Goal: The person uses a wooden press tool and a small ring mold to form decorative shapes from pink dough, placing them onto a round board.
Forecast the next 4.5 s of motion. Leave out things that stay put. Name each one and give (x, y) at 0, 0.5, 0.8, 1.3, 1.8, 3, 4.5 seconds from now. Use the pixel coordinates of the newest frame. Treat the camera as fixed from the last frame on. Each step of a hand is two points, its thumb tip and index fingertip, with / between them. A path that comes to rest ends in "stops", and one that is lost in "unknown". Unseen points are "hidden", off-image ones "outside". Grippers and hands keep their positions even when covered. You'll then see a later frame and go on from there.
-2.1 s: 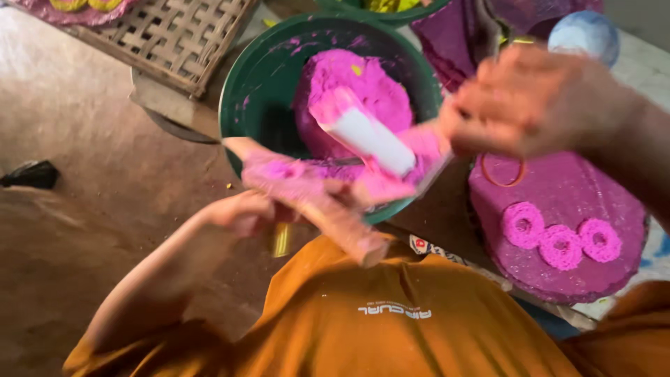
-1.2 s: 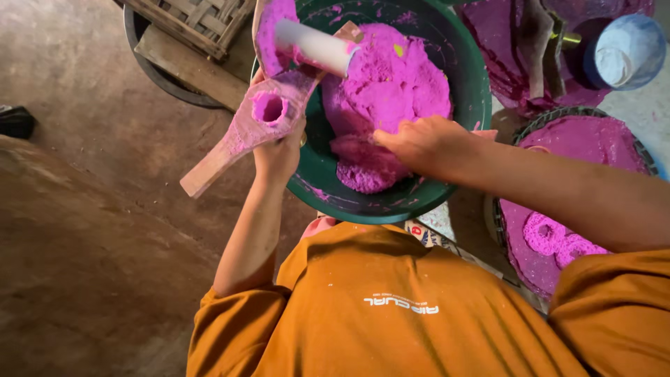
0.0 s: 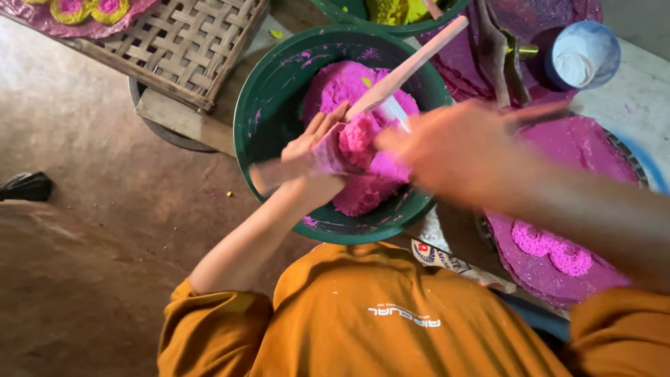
wooden dough press with brass nozzle: (340, 141) (339, 128) (307, 128) (299, 123) (280, 114) (290, 63) (601, 254)
thin wooden spatula: (461, 128) (467, 146) (463, 153) (456, 146) (449, 135) (362, 128) (393, 179)
left hand: (352, 169)/(346, 119) (358, 153)/(347, 97) (336, 145)/(325, 95) (331, 145)/(304, 75) (312, 125)/(293, 74) (313, 80)/(280, 35) (582, 266)/(605, 234)
right hand: (422, 154)/(410, 145) (400, 162)/(399, 148) (450, 169)/(446, 156) (442, 151)/(428, 132) (449, 153)/(438, 134) (373, 146)/(367, 118) (637, 341)/(575, 280)

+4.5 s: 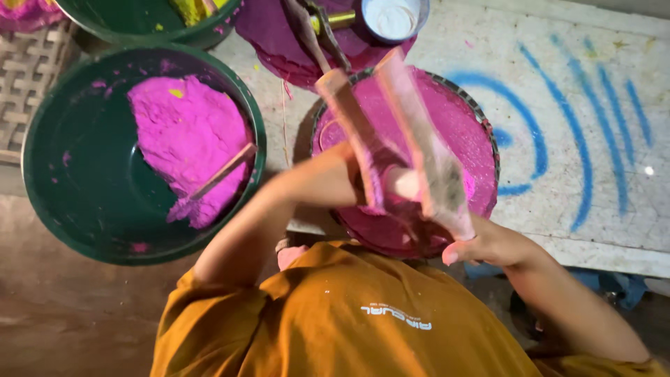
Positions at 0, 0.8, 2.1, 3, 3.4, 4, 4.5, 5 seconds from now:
wooden dough press with brass nozzle: (403, 183) (510, 166) (594, 222) (549, 201) (478, 188) (405, 165) (387, 154) (370, 145)
small ring mold: (337, 138) (353, 171) (422, 5) (385, 128) (367, 174) stops
left hand: (378, 202)/(395, 164) (361, 204)/(350, 141) (416, 20)/(421, 17) (363, 154)/(372, 149) (348, 202)/(361, 190) (319, 108)/(332, 91) (308, 105)/(317, 97) (279, 91)/(300, 85)
right hand: (445, 255)/(413, 214) (503, 244)/(474, 200) (551, 263)/(546, 228) (511, 263)/(503, 225) (474, 258)/(460, 212) (461, 162)/(444, 206) (429, 156)/(441, 202) (407, 157)/(411, 191)

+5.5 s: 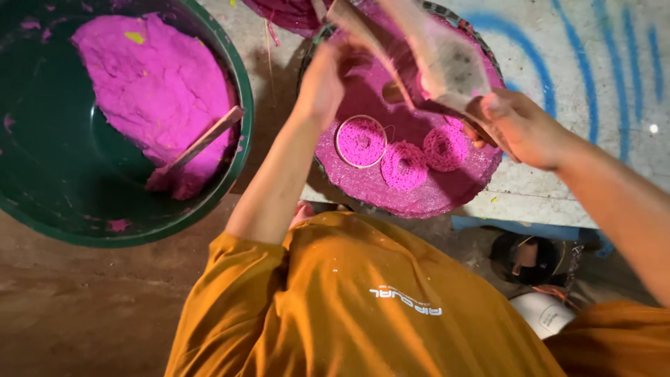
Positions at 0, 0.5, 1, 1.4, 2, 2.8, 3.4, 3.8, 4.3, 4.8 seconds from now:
wooden dough press with brass nozzle: (434, 71) (564, 116) (611, 141) (596, 137) (416, 109) (385, 59) (398, 48) (408, 33) (401, 67) (418, 31)
small ring mold: (361, 141) (367, 149) (370, 146) (369, 112) (358, 101) stops
left hand: (337, 33)/(369, 36) (394, 134)/(388, 127) (357, 165)/(363, 107) (369, 143)/(353, 65) (309, 2)/outside outside outside (330, 31)/(358, 52) outside outside
right hand: (487, 99)/(468, 126) (630, 188)/(514, 149) (648, 226)/(548, 183) (628, 213)/(536, 176) (463, 117)/(442, 158) (419, 71)/(426, 98) (432, 62)/(448, 97) (446, 65)/(441, 96) (447, 75)/(427, 122) (454, 51)/(453, 78)

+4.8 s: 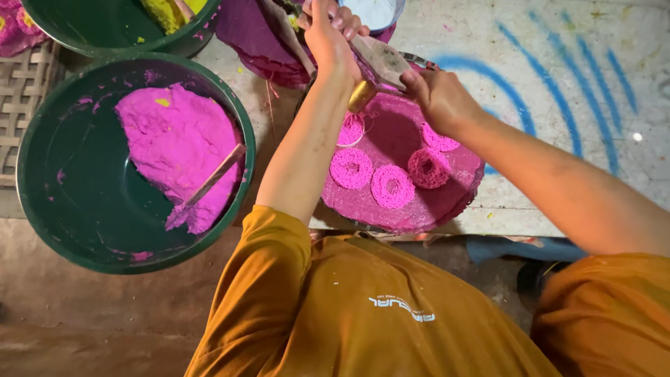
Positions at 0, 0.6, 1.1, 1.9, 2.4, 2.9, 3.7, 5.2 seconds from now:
wooden dough press with brass nozzle: (375, 63) (398, 28) (394, 279) (98, 283) (137, 239) (131, 240) (97, 200) (72, 188)
left hand: outside/(329, 18) (346, 44)/(344, 54) (428, 307)/(442, 286) (92, 337)/(130, 310) (124, 291)/(142, 272) (109, 294)/(132, 275) (101, 242)/(99, 222) (111, 212)/(103, 191)
right hand: (404, 74)/(413, 96) (439, 52)/(429, 73) (471, 305)/(459, 235) (264, 289)/(263, 271) (96, 276)/(53, 251) (45, 328)/(6, 306) (277, 190)/(269, 175) (329, 128)/(329, 120)

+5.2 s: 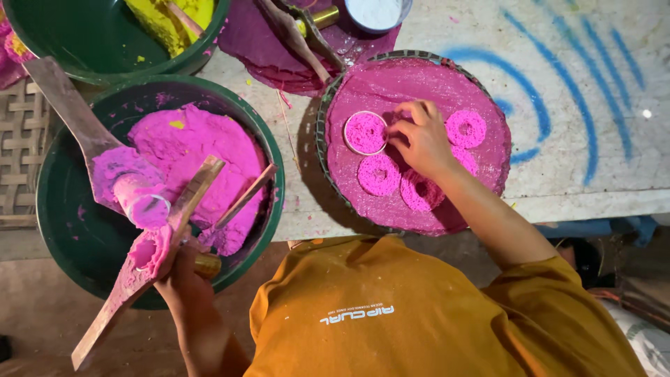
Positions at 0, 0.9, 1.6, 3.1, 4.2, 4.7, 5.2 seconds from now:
wooden dough press with brass nozzle: (152, 225) (157, 222) (152, 232) (140, 228) (142, 201) (69, 271) (83, 226)
thin wooden spatula: (239, 204) (239, 204) (239, 204) (239, 204) (239, 204) (255, 209) (197, 219)
small ring mold: (366, 133) (366, 133) (367, 139) (404, 102) stops
pink piped dough round: (366, 133) (366, 133) (363, 138) (397, 141) (196, 136) (68, 288) hidden
left hand: (191, 246)/(180, 225) (200, 240)/(193, 224) (193, 238)/(179, 219) (185, 243)/(169, 226) (164, 196)/(113, 182) (96, 258)/(40, 256) (100, 225)/(58, 215)
right hand: (390, 141)/(391, 134) (398, 143)/(367, 131) (374, 142)/(371, 140) (403, 140)/(398, 126) (281, 156)/(240, 109) (265, 214)/(242, 212) (211, 227)/(175, 211)

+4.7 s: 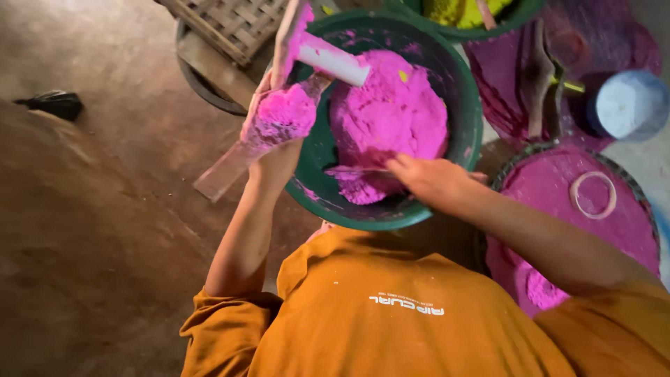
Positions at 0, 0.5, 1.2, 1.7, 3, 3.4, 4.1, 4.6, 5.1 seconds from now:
wooden dough press with brass nozzle: (285, 99) (315, 78) (331, 86) (307, 90) (305, 96) (292, 35) (326, 114) (331, 110) (314, 79)
thin wooden spatula: (403, 173) (382, 143) (459, 129) (461, 141) (483, 72) (423, 130) (526, 170) (502, 161) (492, 157)
left hand: (306, 107)/(281, 74) (322, 87)/(311, 56) (347, 103)/(321, 40) (335, 118)/(319, 76) (306, 141)/(319, 113) (320, 74)/(310, 41) (349, 142)/(353, 103) (350, 133)/(354, 78) (339, 93)/(334, 51)
right hand: (410, 183)/(395, 166) (388, 157)/(379, 124) (456, 131)/(426, 110) (470, 158)/(435, 124) (483, 89)/(467, 53) (432, 142)/(418, 121) (459, 175)/(452, 156) (441, 165)/(445, 158) (438, 161)/(430, 134)

